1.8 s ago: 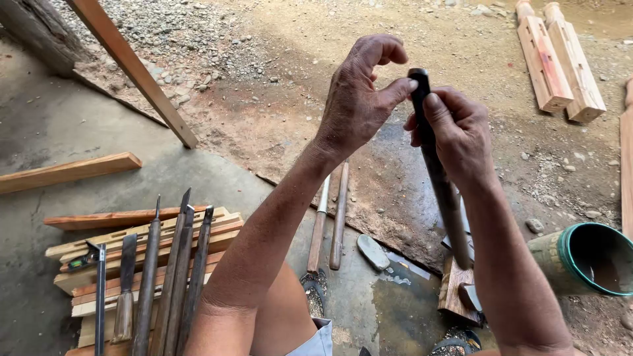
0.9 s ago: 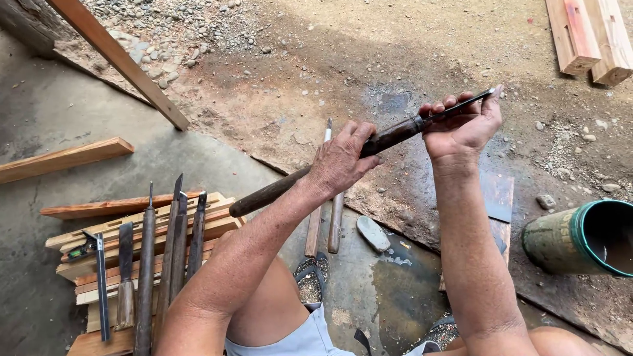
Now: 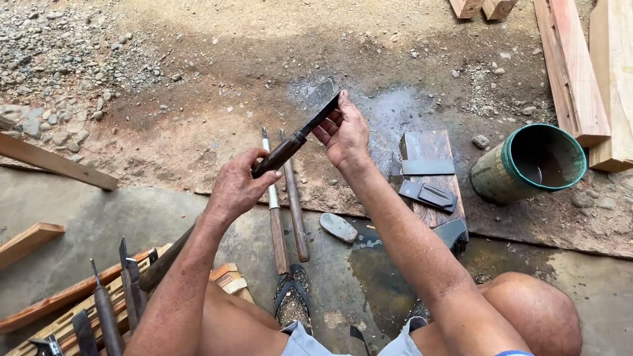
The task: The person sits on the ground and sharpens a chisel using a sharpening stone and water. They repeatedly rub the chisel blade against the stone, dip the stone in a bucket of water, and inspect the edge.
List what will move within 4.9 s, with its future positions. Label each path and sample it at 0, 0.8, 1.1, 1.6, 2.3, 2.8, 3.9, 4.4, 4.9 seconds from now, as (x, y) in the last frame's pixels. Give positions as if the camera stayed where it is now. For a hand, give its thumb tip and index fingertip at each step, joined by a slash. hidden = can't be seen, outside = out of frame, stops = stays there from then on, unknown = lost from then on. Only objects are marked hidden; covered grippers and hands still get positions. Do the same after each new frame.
long chisel with dark wooden handle and flat rounded blade: (262, 169) (269, 171) (273, 177) (271, 180) (267, 175) (280, 178) (277, 175) (277, 179) (280, 180)
left hand: (278, 175)/(269, 158) (274, 176)/(269, 157) (269, 174)/(277, 163) (264, 173)/(274, 166) (257, 167)/(267, 160) (265, 173)/(276, 166) (278, 187)/(271, 168) (281, 196)/(273, 170) (284, 198)/(274, 172)
right hand: (346, 93)/(337, 104) (349, 101)/(335, 106) (349, 95)/(358, 86) (348, 98)/(367, 79) (352, 100)/(367, 80) (354, 103)/(368, 83) (342, 109)/(339, 108) stops

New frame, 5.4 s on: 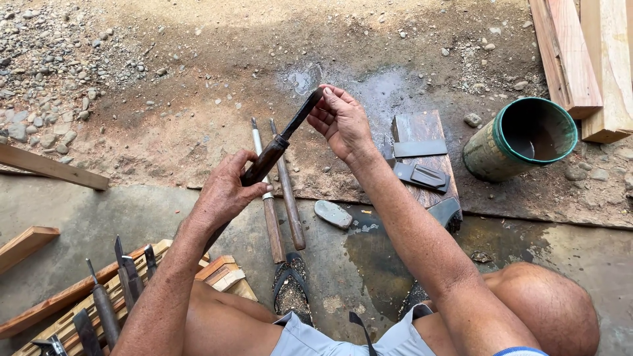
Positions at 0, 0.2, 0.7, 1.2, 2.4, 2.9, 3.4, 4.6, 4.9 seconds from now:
long chisel with dark wooden handle and flat rounded blade: (252, 173) (252, 173) (245, 177) (230, 184) outside outside outside hidden hidden
gouge with silver metal sleeve handle: (267, 195) (267, 195) (267, 195) (267, 195) (267, 195) (267, 195) (270, 199) (394, 206) (419, 256)
left hand: (268, 189)/(257, 161) (268, 190)/(256, 160) (267, 189)/(254, 156) (260, 192)/(248, 161) outside (168, 318)/(154, 317) (281, 217)/(273, 219) (365, 222)/(375, 202) (412, 270)/(413, 267)
right hand: (330, 91)/(323, 89) (332, 87)/(322, 89) (330, 91)/(320, 90) (326, 87)/(316, 96) (296, 178)/(296, 173) (336, 210)/(338, 207) (333, 236)/(335, 227) (542, 75)/(527, 79) (497, 181)/(485, 181)

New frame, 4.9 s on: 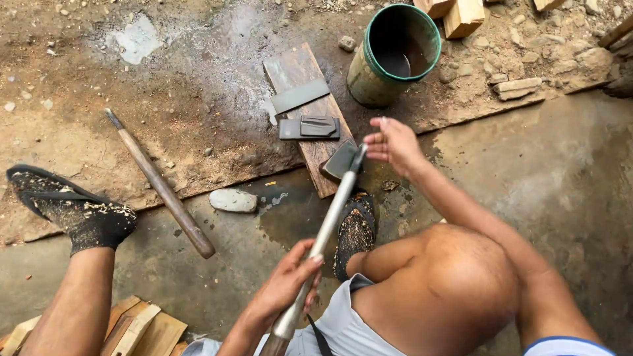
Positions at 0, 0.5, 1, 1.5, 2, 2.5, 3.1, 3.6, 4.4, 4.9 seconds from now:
gouge with silver metal sleeve handle: (314, 259) (283, 263) (294, 264) (304, 254) (302, 253) (284, 250) (297, 242) (313, 262) (317, 268) (313, 264)
chunky wedge-shaped grey-green stone: (340, 161) (333, 163) (328, 105) (291, 62) (293, 67) stops
small grooved dark slipstone: (318, 127) (318, 127) (318, 127) (318, 127) (320, 129) (326, 167) (322, 150) stops
rectangular two-sided whetstone with a dot: (299, 129) (299, 129) (299, 129) (299, 129) (299, 129) (299, 129) (320, 137) (378, 58) (404, 59) (419, 117)
left hand: (318, 260)/(321, 249) (284, 274)/(286, 263) (299, 274)/(301, 263) (308, 267)/(309, 259) (308, 267)/(312, 259) (288, 262)/(289, 253) (301, 253)/(304, 247) (318, 273)/(318, 263) (318, 283)/(319, 273) unknown
right hand: (378, 124)/(368, 126) (332, 185)/(329, 150) (327, 127)/(327, 92) (298, 83)/(300, 56) (325, 146)/(328, 115) (332, 183)/(333, 157) (339, 152)/(343, 122) (398, 40)/(396, 19) (390, 47)/(383, 42) (438, 96)/(415, 95)

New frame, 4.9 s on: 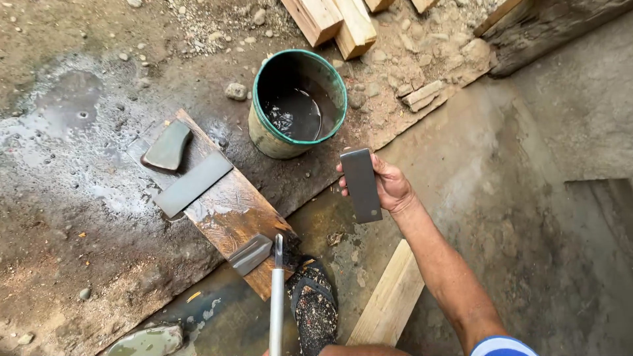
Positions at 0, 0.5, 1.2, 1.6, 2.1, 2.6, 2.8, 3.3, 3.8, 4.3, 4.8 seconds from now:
gouge with silver metal sleeve handle: outside outside outside (280, 352) (297, 338) (299, 336) (302, 339) (305, 337) stops
rectangular two-sided whetstone with a dot: (361, 185) (362, 184) (368, 211) (370, 225) (363, 241) (318, 234) (311, 236) (321, 237) (323, 242) (321, 244) (324, 237)
right hand: (375, 155)/(347, 152) (378, 157)/(353, 154) (372, 196)/(374, 185) (373, 216)/(393, 201) (367, 257)/(354, 234) (322, 245)/(319, 215) (321, 246)/(314, 218) (322, 243)/(318, 218) (324, 251)/(319, 225) (324, 254)/(318, 227) (327, 241)/(322, 216)

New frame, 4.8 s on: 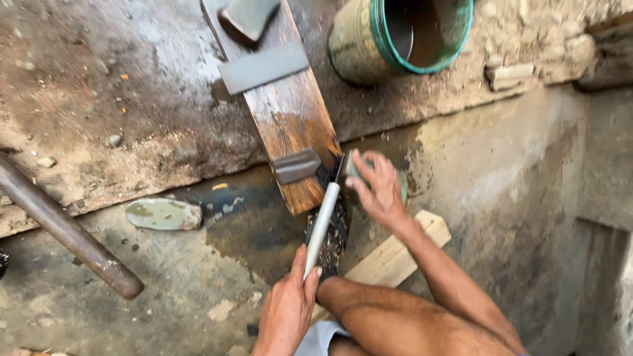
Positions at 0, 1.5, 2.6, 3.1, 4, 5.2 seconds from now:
left hand: (314, 271)/(300, 243) (314, 273)/(297, 246) (315, 280)/(300, 255) (308, 269)/(307, 248) (309, 272)/(310, 252) (308, 266)/(308, 247)

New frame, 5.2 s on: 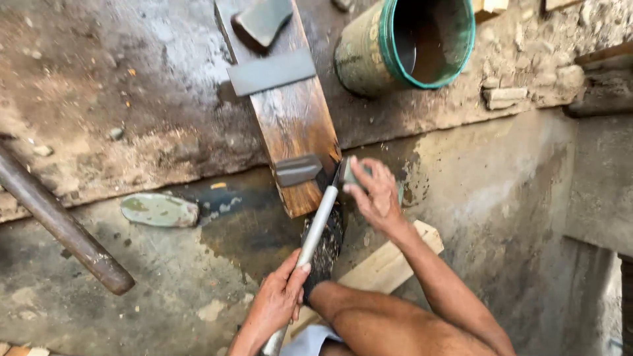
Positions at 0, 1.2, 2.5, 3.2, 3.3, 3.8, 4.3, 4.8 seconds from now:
rectangular two-sided whetstone with a dot: (368, 180) (371, 156) (369, 164) (368, 182) (370, 163) (372, 176) stops
right hand: (347, 188)/(353, 161) (350, 165)/(355, 136) (349, 172)/(353, 142) (345, 194)/(349, 166) (347, 171)/(352, 143) (350, 184)/(355, 156) (350, 189)/(354, 159) (345, 191)/(349, 160)

